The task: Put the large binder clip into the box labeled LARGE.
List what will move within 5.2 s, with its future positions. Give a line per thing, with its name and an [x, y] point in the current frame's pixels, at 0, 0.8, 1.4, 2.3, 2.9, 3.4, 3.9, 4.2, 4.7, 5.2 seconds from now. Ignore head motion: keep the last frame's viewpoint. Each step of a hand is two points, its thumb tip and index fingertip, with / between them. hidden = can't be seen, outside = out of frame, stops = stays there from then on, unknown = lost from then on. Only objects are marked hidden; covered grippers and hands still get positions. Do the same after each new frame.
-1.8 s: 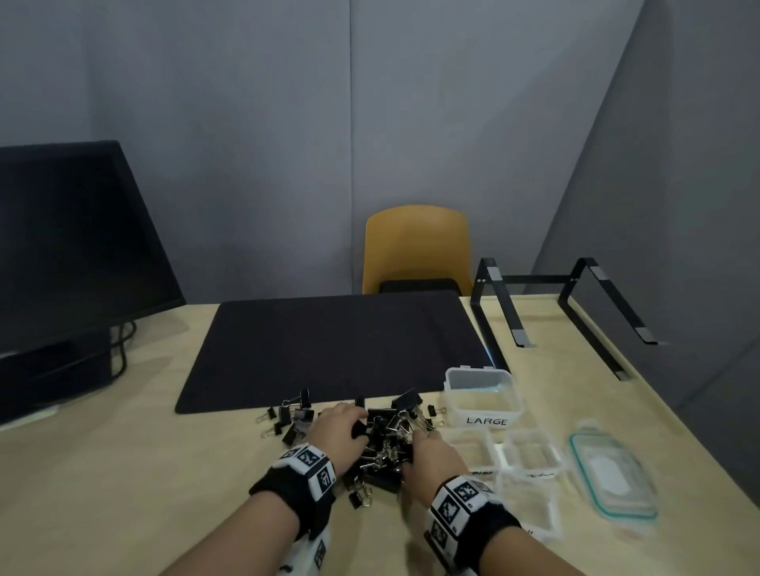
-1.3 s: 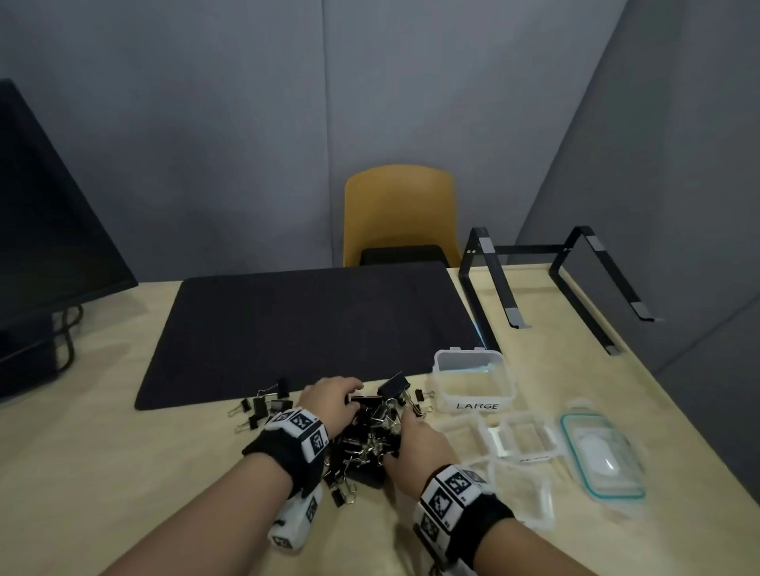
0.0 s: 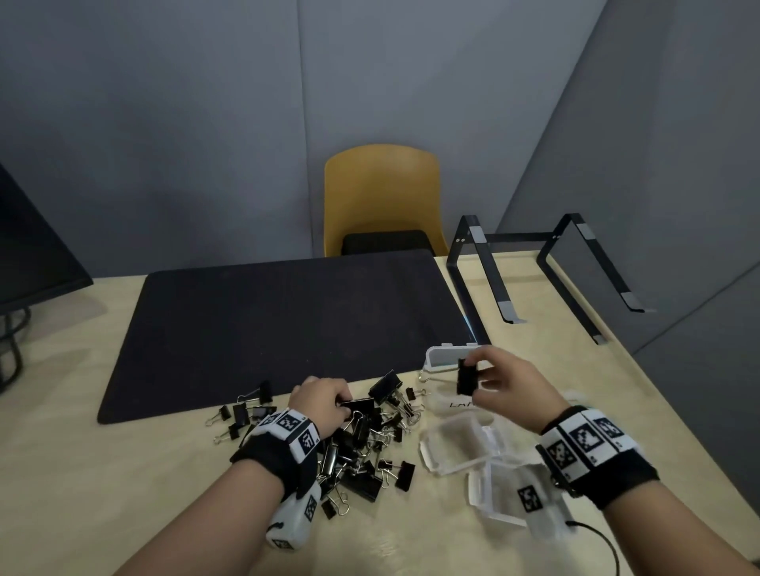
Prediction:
large black binder clip: [467, 376] [483, 381] stops
large black binder clip: [360, 406] [355, 398] [353, 378] [405, 347] [449, 379] [442, 386] stops
left hand: [351, 402]/[354, 399] [348, 400]/[358, 383] [356, 385]/[348, 385] [420, 356]/[414, 338] [461, 367]/[456, 357] [460, 379]/[453, 374] [441, 371]/[436, 360] [380, 389]/[375, 370] [330, 420]/[332, 393] [319, 442]/[332, 393]
right hand: [472, 396]/[464, 368] [495, 388]/[479, 378] [481, 378]/[487, 387] [482, 400]/[471, 356] [483, 406]/[471, 350] [487, 407]/[480, 382] [486, 408]/[486, 396] [480, 390]/[473, 368] [411, 389]/[398, 378] [393, 408]/[381, 389]

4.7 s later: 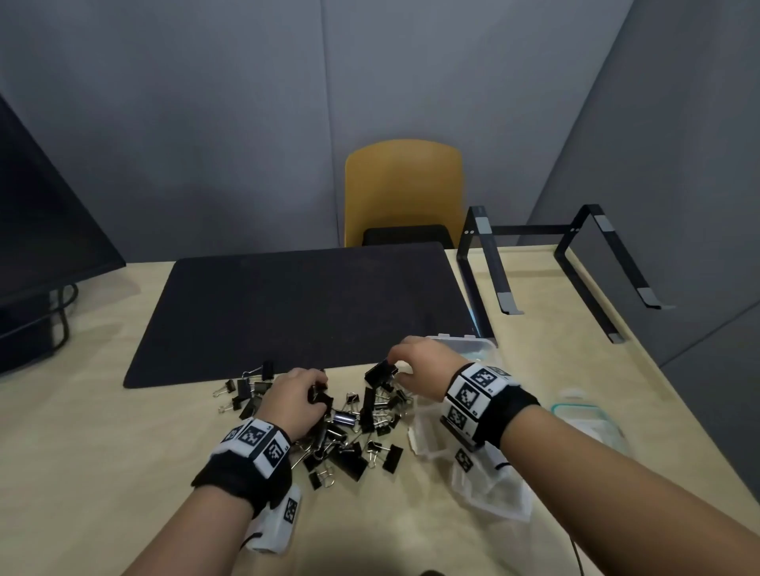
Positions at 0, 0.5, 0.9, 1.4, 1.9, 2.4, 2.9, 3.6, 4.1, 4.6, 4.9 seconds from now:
large black binder clip: [380, 374] [378, 383] [379, 384] [377, 371] [406, 355] [467, 326] [477, 361] [468, 368] stops
large black binder clip: hidden hidden [302, 393] [302, 391] [314, 378] [339, 332] [375, 331] [418, 343] [440, 357] [447, 370] [441, 367]
left hand: [323, 399]/[327, 374] [310, 418]/[327, 374] [304, 407]/[311, 366] [306, 399]/[304, 385] [313, 375]/[317, 371] [342, 333]/[345, 312] [380, 329]/[383, 315] [419, 337]/[422, 325] [442, 351]/[449, 345] [447, 350]/[445, 347] [448, 367]/[447, 349]
right hand: [398, 373]/[389, 363] [385, 392]/[376, 374] [386, 375]/[384, 368] [381, 370]/[386, 362] [412, 368]/[392, 332] [459, 332]/[466, 320] [471, 356]/[478, 350] [480, 364]/[485, 353] [492, 363]/[486, 359] [490, 356]/[483, 353] [489, 358]/[483, 353]

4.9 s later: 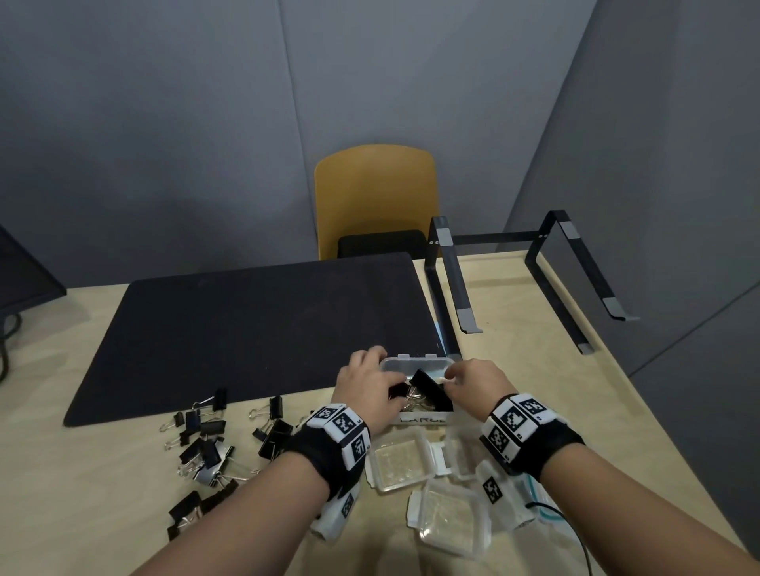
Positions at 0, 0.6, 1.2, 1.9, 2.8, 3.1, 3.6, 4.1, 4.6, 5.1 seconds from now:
large black binder clip: hidden hidden hidden [265, 441] [318, 412] [355, 400] [438, 388] [442, 380] stops
large black binder clip: hidden hidden hidden [207, 464] [231, 430] [262, 414] [318, 393] [344, 391] [369, 386] [395, 393]
left hand: [406, 390]/[407, 371] [369, 391]/[372, 370] [223, 466]/[243, 429] [218, 472]/[233, 424] [253, 443]/[252, 396] [282, 426]/[279, 384] [333, 407]/[327, 366] [355, 405]/[349, 362] [380, 403]/[375, 359] [407, 405]/[402, 361]
right hand: [449, 379]/[445, 372] [435, 385]/[435, 367] [307, 447]/[304, 427] [258, 453]/[272, 423] [311, 425]/[321, 389] [358, 410]/[360, 376] [441, 400]/[438, 363] [452, 388]/[441, 359] [449, 393]/[444, 378] [451, 389]/[447, 378]

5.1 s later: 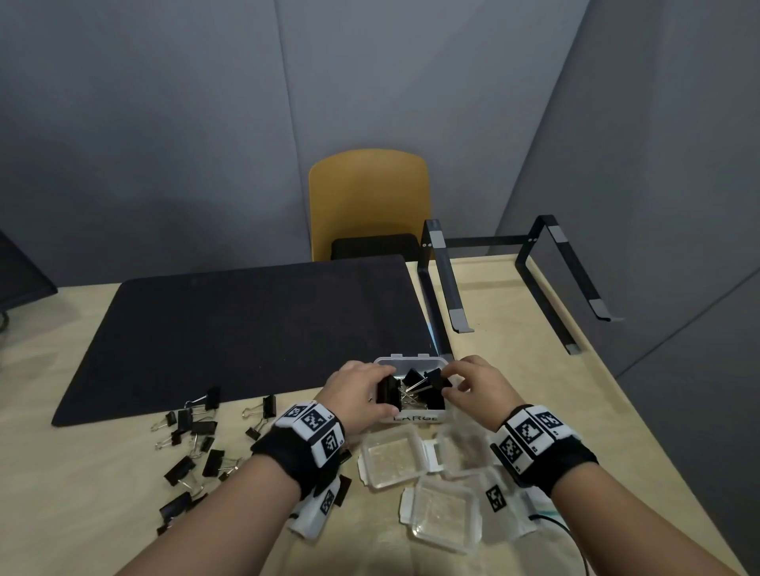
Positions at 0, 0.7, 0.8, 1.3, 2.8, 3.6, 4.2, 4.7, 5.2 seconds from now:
large black binder clip: hidden hidden hidden hidden [294, 498] [285, 456] [315, 410] [395, 363] [435, 378]
large black binder clip: [208, 518] [208, 518] [208, 518] [208, 518] [208, 518] [221, 521] [231, 485] [261, 423] [310, 404]
left hand: [400, 403]/[396, 360] [399, 393]/[406, 374] [398, 393]/[406, 376] [391, 393]/[397, 370] [226, 475]/[235, 451] [224, 530]/[229, 458] [237, 504]/[239, 434] [282, 431]/[272, 386] [333, 411]/[323, 379]
right hand: [444, 388]/[439, 377] [445, 389]/[438, 381] [445, 388]/[437, 381] [436, 399]/[439, 383] [292, 503]/[299, 485] [296, 458]/[293, 438] [328, 412]/[319, 417] [413, 367]/[401, 367] [453, 374]/[441, 369]

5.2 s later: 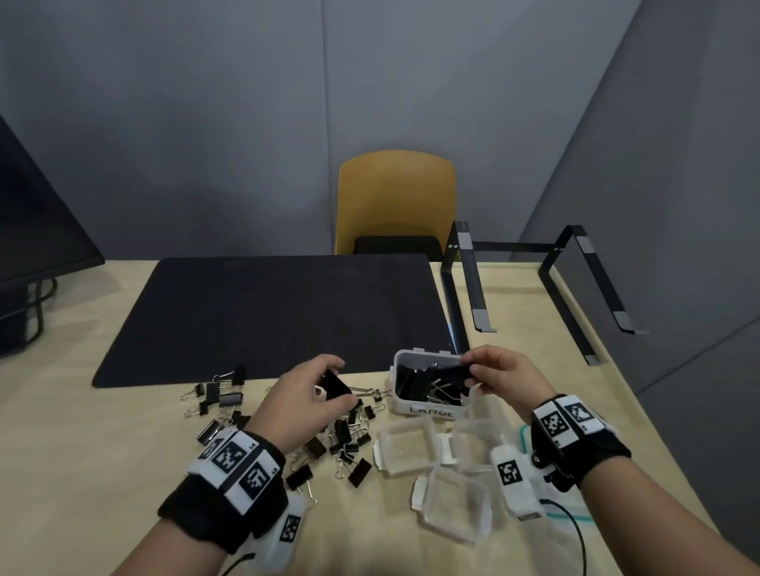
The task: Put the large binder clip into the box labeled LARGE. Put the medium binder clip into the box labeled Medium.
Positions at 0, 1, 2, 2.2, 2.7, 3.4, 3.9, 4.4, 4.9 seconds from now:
large black binder clip: [335, 386] [398, 374] [405, 382] [410, 381] [420, 386] [429, 387] [411, 385] stops
left hand: [358, 393]/[349, 363] [413, 381]/[411, 359] [416, 390]/[413, 368] [417, 377]/[412, 357] [425, 377]/[432, 355] [439, 392]/[441, 366] [419, 399]/[415, 361] [318, 445]/[334, 425] [286, 478]/[322, 457]
right hand: [472, 371]/[461, 365] [449, 375]/[455, 368] [450, 378]/[455, 375] [456, 377]/[458, 374] [451, 377]/[459, 378] [452, 387]/[460, 381] [446, 393]/[452, 367] [364, 462]/[364, 452] [354, 481]/[351, 465]

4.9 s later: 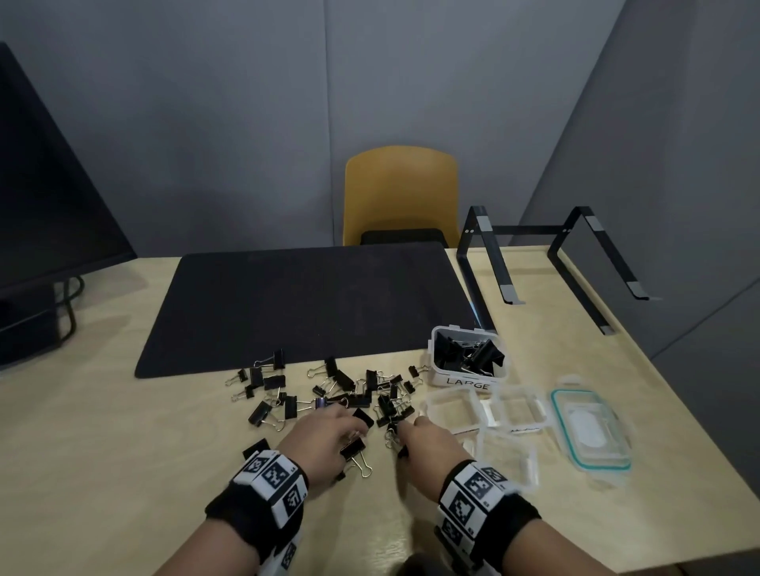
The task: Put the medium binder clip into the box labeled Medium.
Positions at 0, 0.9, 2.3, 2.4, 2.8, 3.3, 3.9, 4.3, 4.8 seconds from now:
medium black binder clip: [403, 451] [475, 396] [473, 403] [470, 405] [463, 409] [453, 413] [465, 396] [459, 409] [437, 418]
medium black binder clip: [362, 419] [386, 408] [448, 416] [447, 415] [442, 417] [441, 420] [435, 420] [436, 419] hidden
left hand: [341, 450]/[373, 428] [396, 418]/[392, 393] [462, 428]/[445, 396] [461, 424]/[445, 394] [462, 427]/[445, 413] [459, 428]/[444, 413] [457, 427]/[438, 412] [455, 428]/[439, 410] [379, 399]/[387, 375]
right hand: [408, 448]/[401, 434] [465, 400]/[468, 397] [470, 400]/[462, 393] [465, 404]/[466, 397] [462, 401]/[465, 399] [452, 414]/[457, 411] [461, 389]/[481, 399] [458, 399]/[480, 406] [416, 397]/[420, 399]

